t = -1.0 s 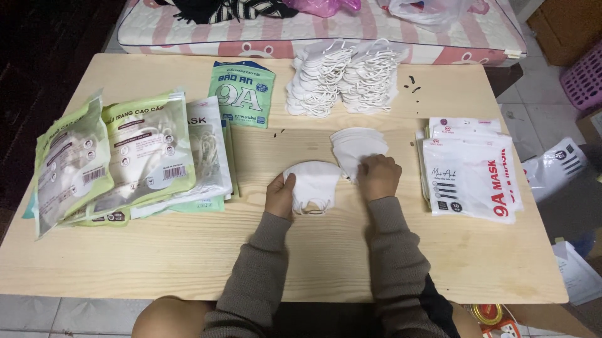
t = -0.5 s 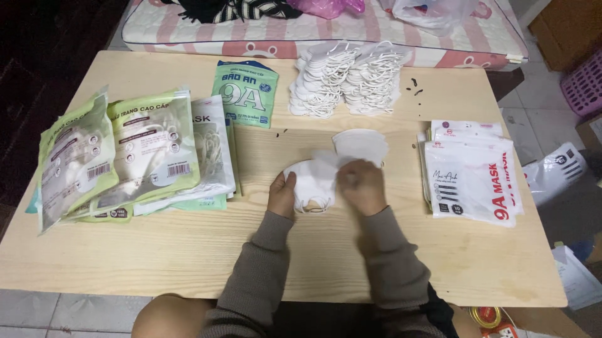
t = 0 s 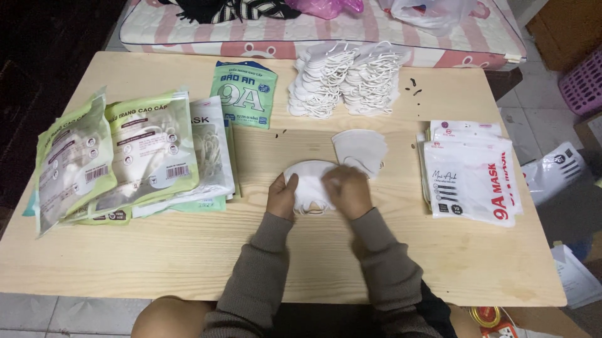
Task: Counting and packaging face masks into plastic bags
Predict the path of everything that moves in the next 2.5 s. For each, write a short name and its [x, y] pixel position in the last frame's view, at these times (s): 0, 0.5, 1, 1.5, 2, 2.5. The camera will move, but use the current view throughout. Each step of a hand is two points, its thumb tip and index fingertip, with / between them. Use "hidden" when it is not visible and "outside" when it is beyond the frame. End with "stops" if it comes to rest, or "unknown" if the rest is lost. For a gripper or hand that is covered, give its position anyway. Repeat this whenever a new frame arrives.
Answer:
white folded face mask: [360, 149] [360, 150] [366, 147] [311, 181] stops
right hand: [325, 181]/[323, 180] [367, 167]/[367, 163] [376, 159]/[376, 151] [325, 183]/[319, 178] [360, 167]/[362, 157] [357, 160]/[356, 155]

